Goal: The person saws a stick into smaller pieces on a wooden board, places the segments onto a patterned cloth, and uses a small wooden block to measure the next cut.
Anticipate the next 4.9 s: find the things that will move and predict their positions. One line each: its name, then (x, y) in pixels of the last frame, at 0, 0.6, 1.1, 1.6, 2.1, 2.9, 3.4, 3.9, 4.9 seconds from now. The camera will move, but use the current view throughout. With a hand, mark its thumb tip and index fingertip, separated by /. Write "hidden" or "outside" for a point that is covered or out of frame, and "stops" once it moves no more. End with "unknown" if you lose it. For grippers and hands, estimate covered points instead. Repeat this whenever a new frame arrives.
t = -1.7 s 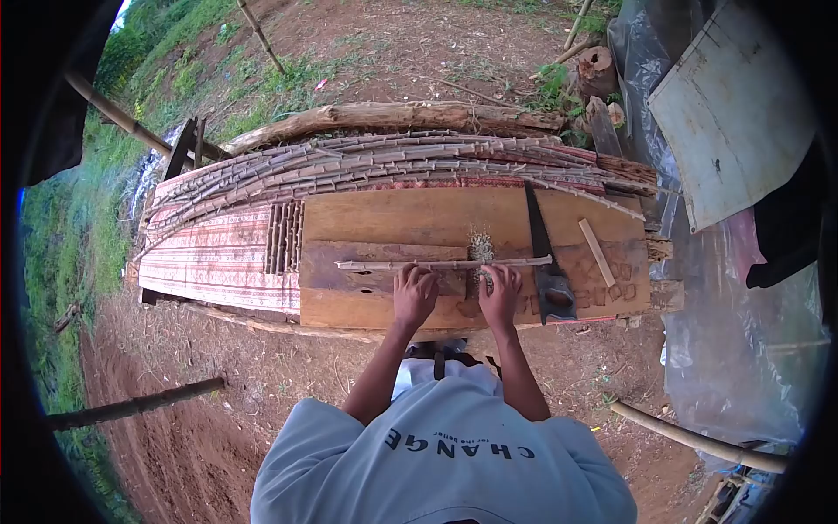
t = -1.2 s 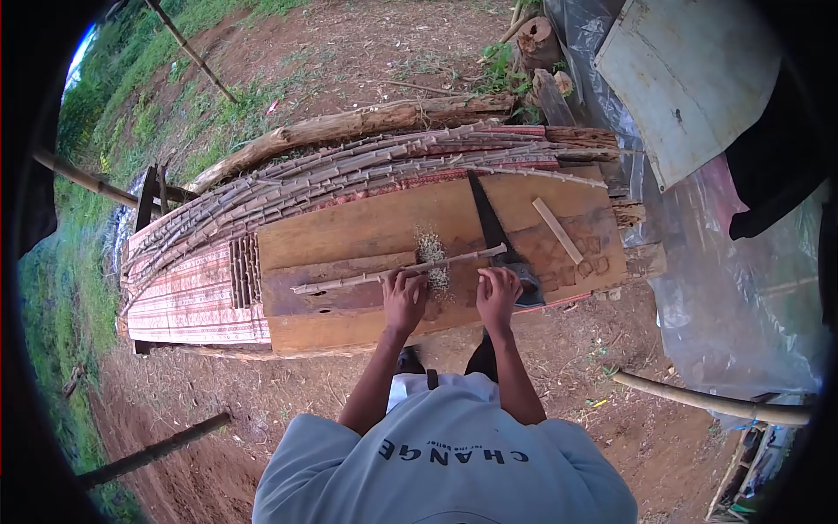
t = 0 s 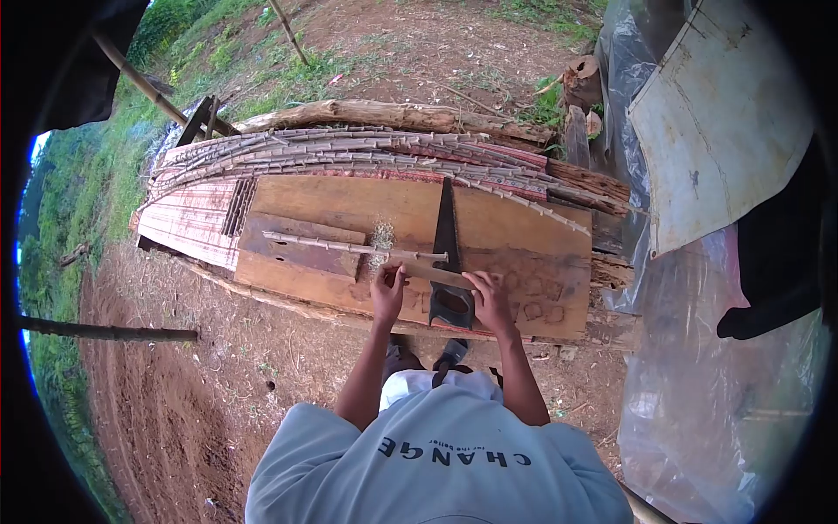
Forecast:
small flat wooden block: (437, 275) (409, 269) (404, 264) (406, 264) (406, 263) (407, 263) (407, 263) (407, 266) (484, 260)
left hand: (401, 267)/(400, 262) (369, 265)/(372, 264) (362, 257)/(365, 257) (365, 259)/(366, 257) (366, 264)/(364, 258) (364, 263)/(365, 257) (363, 262)/(365, 257) (366, 267)/(365, 259) (432, 292)/(430, 278)
right hand: (476, 293)/(466, 273) (452, 270)/(459, 263) (445, 272)/(452, 263) (445, 272)/(450, 256) (445, 273)/(451, 252) (446, 274)/(451, 256) (446, 274)/(450, 257) (446, 277)/(452, 260) (483, 287)/(495, 287)

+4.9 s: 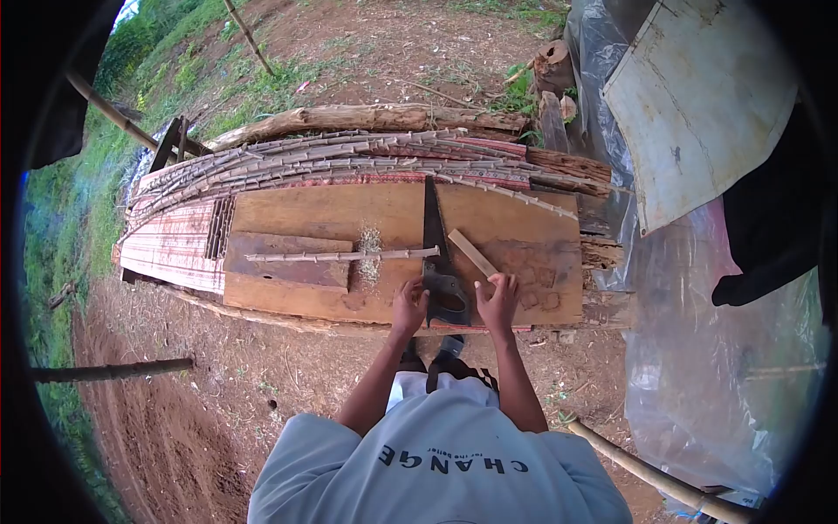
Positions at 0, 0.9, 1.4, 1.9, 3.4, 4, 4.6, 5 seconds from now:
hand saw: (439, 259) (423, 260) (405, 290) (356, 266) (352, 265) stops
left hand: (427, 293)/(423, 279) (335, 258)/(335, 249) (336, 265)/(336, 253) (346, 263)/(345, 250) stops
right hand: (477, 283)/(490, 281) (412, 301)/(419, 297) (403, 306)/(406, 304) (356, 302)/(362, 306) (348, 298)/(352, 305) (352, 295)/(357, 300) (347, 291)/(351, 297) (343, 297)/(348, 300)

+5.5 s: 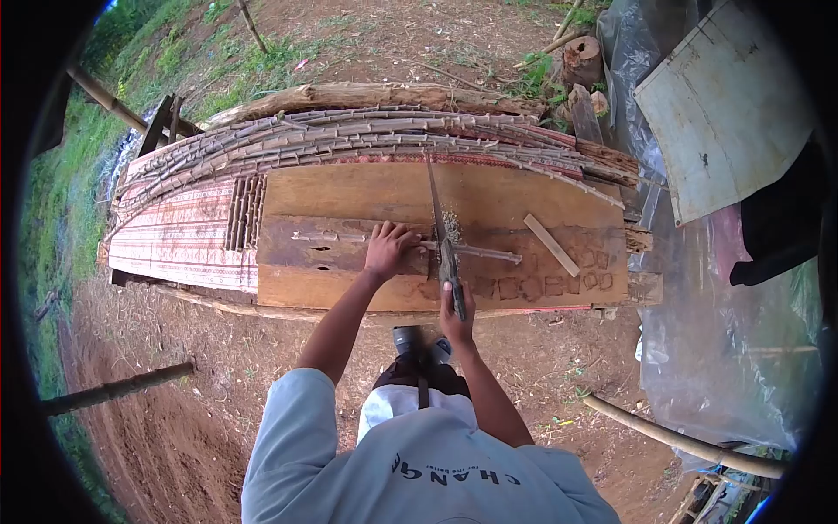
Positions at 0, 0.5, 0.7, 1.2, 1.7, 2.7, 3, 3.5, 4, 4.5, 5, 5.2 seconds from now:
right hand: (446, 285)/(448, 289) (444, 292)/(446, 298) (439, 288)/(439, 294) (440, 286)/(442, 293) (447, 282)/(443, 292) (446, 288)/(442, 297) (448, 289)/(443, 299) (447, 288)/(443, 297) (444, 282)/(441, 289) (445, 294)/(439, 300) (447, 306)/(441, 316) (447, 279)/(444, 291)

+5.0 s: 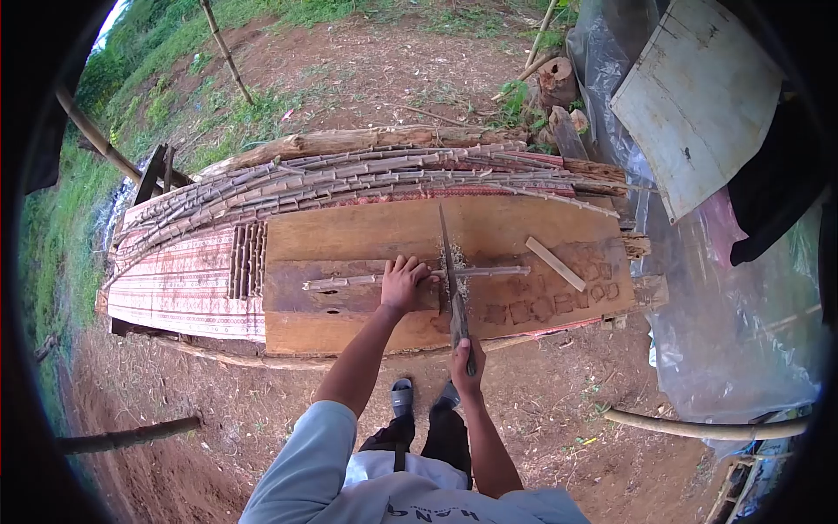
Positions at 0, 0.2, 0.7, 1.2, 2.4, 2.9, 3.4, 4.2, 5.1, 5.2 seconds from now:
hand saw: (454, 292) (451, 269) (454, 272) (453, 283) (453, 276) (457, 293) (456, 293) (456, 282) (455, 280) (456, 301)
right hand: (464, 335)/(458, 347) (460, 308)/(458, 322) (462, 310)/(456, 322) (463, 326)/(459, 338) (460, 313)/(455, 324) (464, 338)/(458, 349) (465, 335)/(460, 349) (466, 322)/(459, 334) (464, 319)/(459, 331) (461, 343)/(456, 355)

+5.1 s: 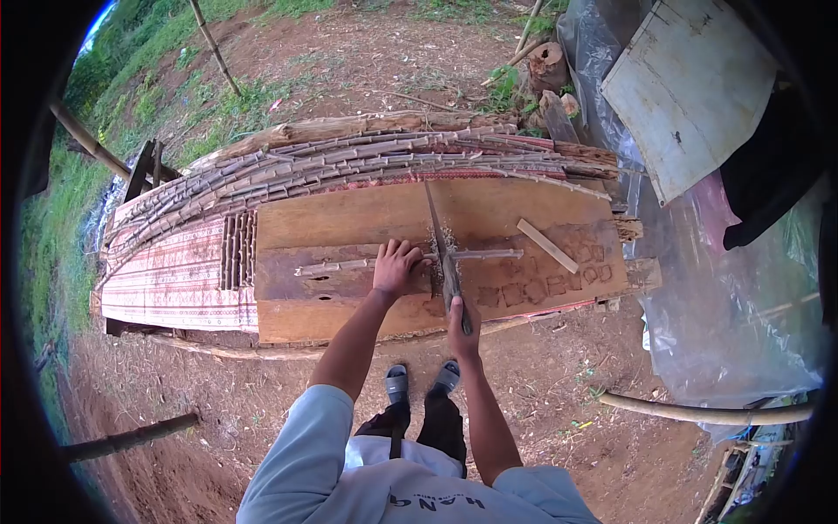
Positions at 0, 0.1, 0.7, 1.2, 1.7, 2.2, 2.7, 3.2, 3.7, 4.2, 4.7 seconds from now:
hand saw: (446, 262) (448, 283) (451, 282) (447, 266) (446, 265) (448, 280) (448, 279) (445, 266) (445, 264) (444, 265) (446, 281)
right hand: (456, 301)/(452, 314) (455, 326)/(449, 338) (462, 324)/(457, 337) (454, 304)/(449, 315) (454, 303)/(450, 317) (456, 326)/(449, 336) (456, 323)/(449, 334) (456, 305)/(450, 319) (455, 307)/(449, 318) (454, 303)/(449, 318) (452, 326)/(445, 339)

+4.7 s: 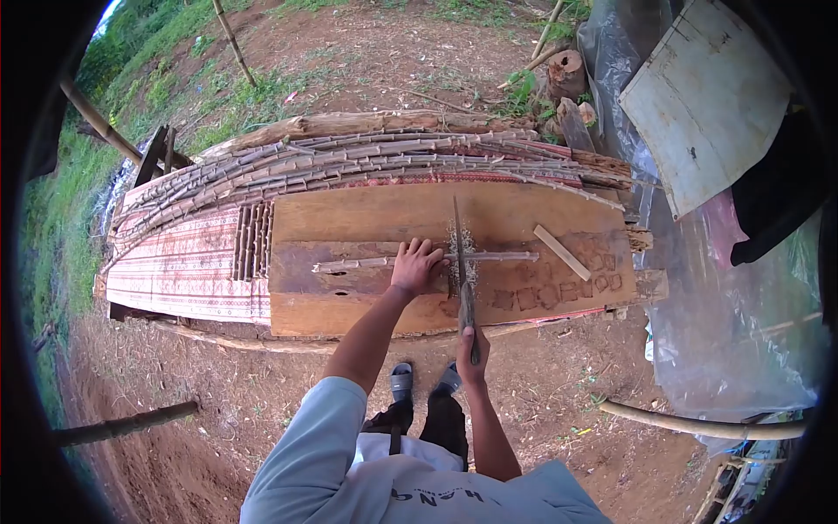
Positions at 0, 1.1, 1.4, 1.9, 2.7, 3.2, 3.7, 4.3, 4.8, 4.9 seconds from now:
hand saw: (465, 283) (464, 265) (466, 282) (465, 285) (466, 297) (464, 275) (482, 277) (537, 274) (556, 261) (555, 259)
long knobby stick: (426, 259) (427, 260) (427, 258) (427, 258) (426, 259) (425, 257) (387, 262) (392, 262) stops
left hand: (445, 263)/(435, 260) (446, 263)/(435, 259) (447, 262)/(436, 259) (446, 263)/(436, 259) (447, 263)/(436, 260) (448, 263)/(437, 260) (447, 264)/(436, 259) (459, 264)/(456, 247) (482, 260)/(478, 251) (484, 267)/(479, 259)
right hand: (469, 327)/(461, 340) (469, 306)/(463, 317) (470, 329)/(464, 340) (468, 330)/(463, 342) (468, 344)/(462, 355) (469, 317)/(462, 327) (486, 322)/(479, 334) (530, 312)/(533, 320) (554, 300)/(562, 308) (553, 299)/(560, 306)

